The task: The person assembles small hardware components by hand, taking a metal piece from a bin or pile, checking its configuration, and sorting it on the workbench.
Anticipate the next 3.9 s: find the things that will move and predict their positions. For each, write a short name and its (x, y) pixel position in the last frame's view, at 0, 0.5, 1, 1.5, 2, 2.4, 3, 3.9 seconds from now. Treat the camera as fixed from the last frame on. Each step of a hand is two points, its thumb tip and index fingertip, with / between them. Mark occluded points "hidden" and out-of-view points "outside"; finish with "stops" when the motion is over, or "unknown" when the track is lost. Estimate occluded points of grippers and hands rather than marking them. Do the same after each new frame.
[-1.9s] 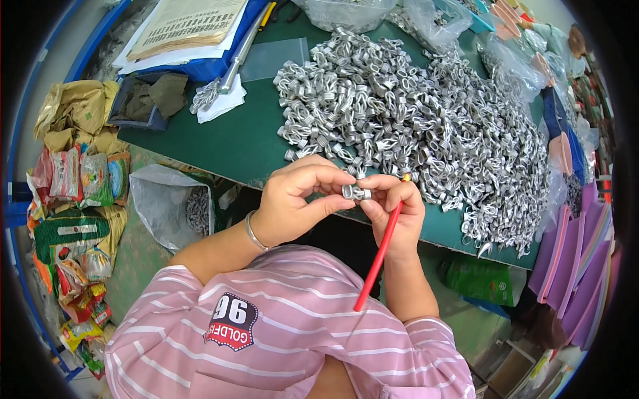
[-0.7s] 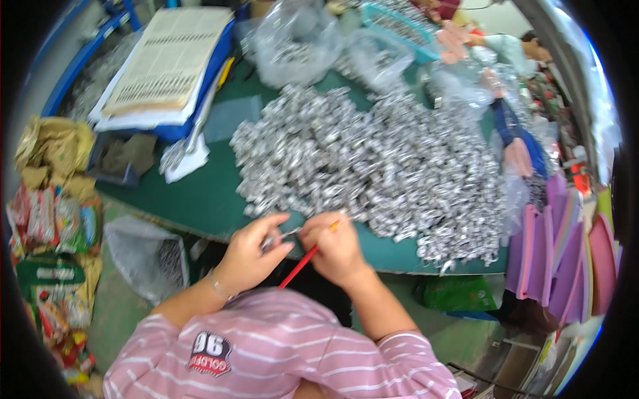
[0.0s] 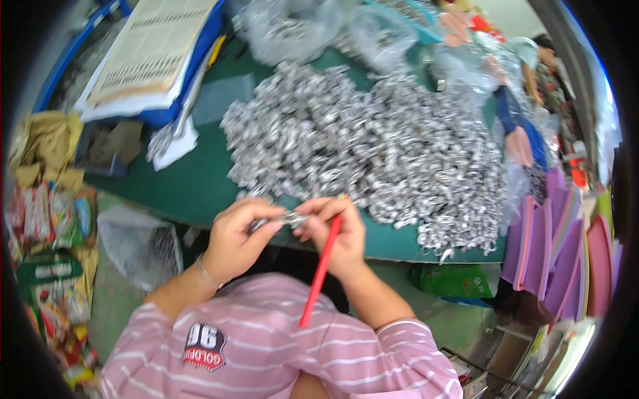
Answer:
red-handled hand tool: (321, 267) (309, 273) (298, 236) (331, 278) (314, 283) (316, 278) (308, 243) (342, 281)
silver metal fitting: (257, 224) (269, 227) (236, 240) (260, 231) (262, 234) (254, 241) hidden hidden
silver metal fitting: (291, 218) (298, 229) (236, 234) (269, 225) (271, 227) (264, 235) hidden hidden
silver metal fitting: hidden (297, 196) (291, 193) (290, 227) (303, 231) (300, 231) hidden hidden
silver metal fitting: hidden hidden hidden (302, 203) (302, 203) (302, 203) (308, 203) (302, 233)
left hand: (273, 225)/(277, 215) (285, 230)/(290, 212) (238, 213)/(246, 206) (289, 234)/(292, 212) (289, 233)/(295, 219) (284, 236)/(284, 225) (158, 262)/(155, 254) (298, 243)/(309, 234)
right hand: (304, 223)/(320, 223) (301, 244)/(338, 238) (303, 205)/(308, 204) (309, 227)/(324, 228) (310, 243)/(344, 238) (316, 237)/(349, 236) (313, 215)/(327, 218) (319, 231)/(341, 230)

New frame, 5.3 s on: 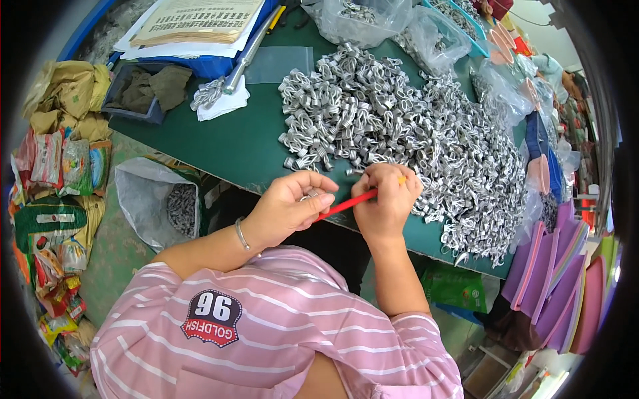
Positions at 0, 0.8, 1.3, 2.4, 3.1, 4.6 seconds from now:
red-handled hand tool: (354, 200) (380, 256) (347, 261) (399, 239) (405, 220) (407, 215)
silver metal fitting: (310, 195) (302, 201) (312, 197) (335, 178) (363, 169) hidden
silver metal fitting: (355, 172) (342, 203) (345, 206) (338, 176) (361, 168) hidden
silver metal fitting: hidden hidden hidden (369, 181) (390, 170) (393, 165)
left hand: (330, 198)/(333, 191) (333, 210)/(336, 189) (331, 200)/(338, 192) (364, 194)/(370, 173) (382, 170)/(391, 155) (377, 164)/(378, 155)
right hand: (366, 178)/(372, 178) (362, 205)/(378, 201) (344, 223)/(383, 231) (385, 184)/(406, 187) (401, 177)/(425, 177) (399, 163)/(425, 172)

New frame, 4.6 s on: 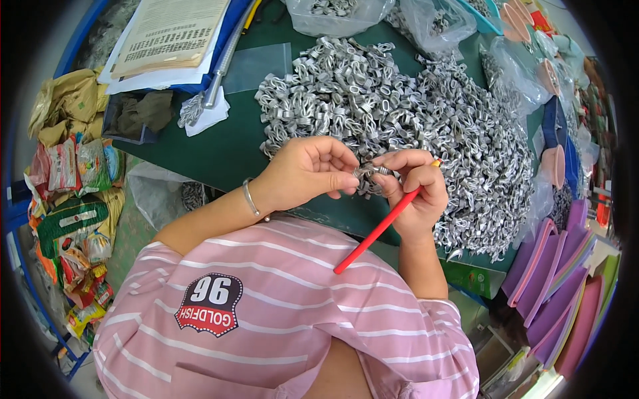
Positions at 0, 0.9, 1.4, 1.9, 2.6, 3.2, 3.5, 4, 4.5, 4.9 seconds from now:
red-handled hand tool: (379, 228) (377, 243) (358, 173) (385, 229) (370, 240) (358, 180) (382, 224) (363, 232) (415, 221) (325, 159)
silver metal fitting: (369, 176) (366, 175) (315, 149) (324, 157) (319, 160) (296, 152) (306, 155) (300, 158) hidden hidden
silver metal fitting: hidden hidden hidden (358, 163) (358, 171) (307, 150) (317, 153) (313, 157) hidden hidden
silver metal fitting: hidden hidden hidden hidden hidden (364, 135) (347, 159) (354, 166) (201, 187) hidden
left hand: (352, 175)/(357, 163) (348, 174)/(359, 157) (334, 154)/(339, 147) (349, 169)/(355, 145) (341, 164)/(351, 152) (327, 157)/(328, 145) (339, 166)/(344, 150) (333, 165)/(340, 152) (199, 170)/(213, 172) (194, 218)/(192, 202)
right hand: (375, 174)/(403, 185) (375, 190)/(407, 195) (373, 140)/(381, 138) (369, 174)/(392, 172) (372, 183)/(403, 192) (368, 144)/(381, 150) (369, 165)/(390, 168) (362, 182)/(397, 186) (392, 142)/(385, 119) (343, 132)/(351, 128)

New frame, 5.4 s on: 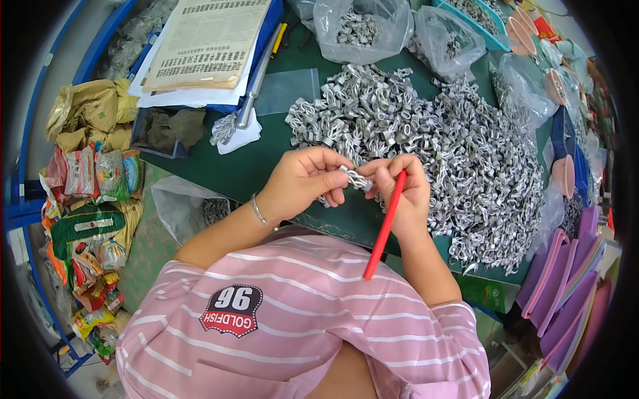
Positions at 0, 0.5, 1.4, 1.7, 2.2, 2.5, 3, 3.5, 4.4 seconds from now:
red-handled hand tool: (386, 223) (376, 230) (364, 206) (369, 220) (396, 231) (368, 240) (352, 199) (363, 228) (358, 222)
silver metal fitting: (355, 179) (367, 182) (312, 169) (320, 171) (322, 189) (316, 173) hidden hidden hidden
silver metal fitting: hidden hidden (363, 157) (365, 173) (365, 185) (360, 183) hidden hidden hidden
silver metal fitting: hidden hidden hidden hidden hidden hidden hidden (352, 182) (289, 182)
left hand: (343, 174)/(350, 166) (349, 195)/(352, 180) (333, 168)/(336, 158) (346, 175)/(349, 167) (355, 197)/(354, 170) (347, 184)/(350, 168) (204, 230)/(205, 220) (344, 198)/(350, 182) (286, 158)/(299, 152)
right hand: (380, 169)/(390, 173) (370, 190)/(401, 190) (367, 162)/(384, 170) (365, 179)/(385, 188) (381, 182)/(399, 182) (365, 203)/(398, 204) (361, 172)/(369, 166) (363, 189)/(383, 193) (359, 178)/(379, 184)

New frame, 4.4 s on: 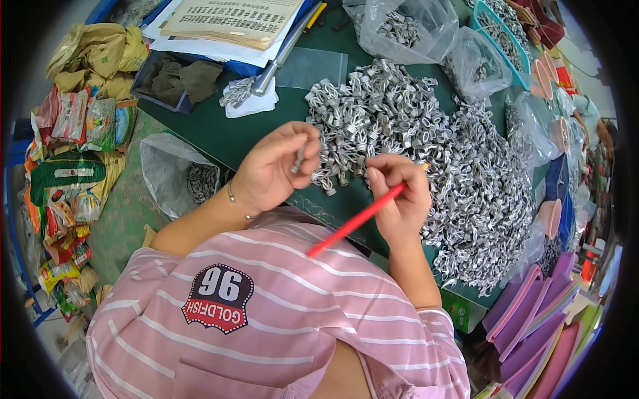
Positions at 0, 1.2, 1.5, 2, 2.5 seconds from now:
red-handled hand tool: (361, 215) (375, 222) (382, 234) (362, 241) (382, 236)
silver metal fitting: (299, 160) (330, 158) (287, 172) hidden hidden
silver metal fitting: hidden (369, 165) (292, 160) hidden hidden
silver metal fitting: hidden (327, 203) (327, 203) (341, 198) (355, 192)
left hand: (302, 134)/(316, 132) (350, 165)/(362, 155) (291, 132)/(315, 137) (225, 198)/(227, 191) (346, 206)/(354, 187)
right hand: (370, 171)/(390, 182) (373, 174)/(407, 180) (370, 175)/(392, 179) (349, 205)/(361, 200) (365, 194)/(390, 191)

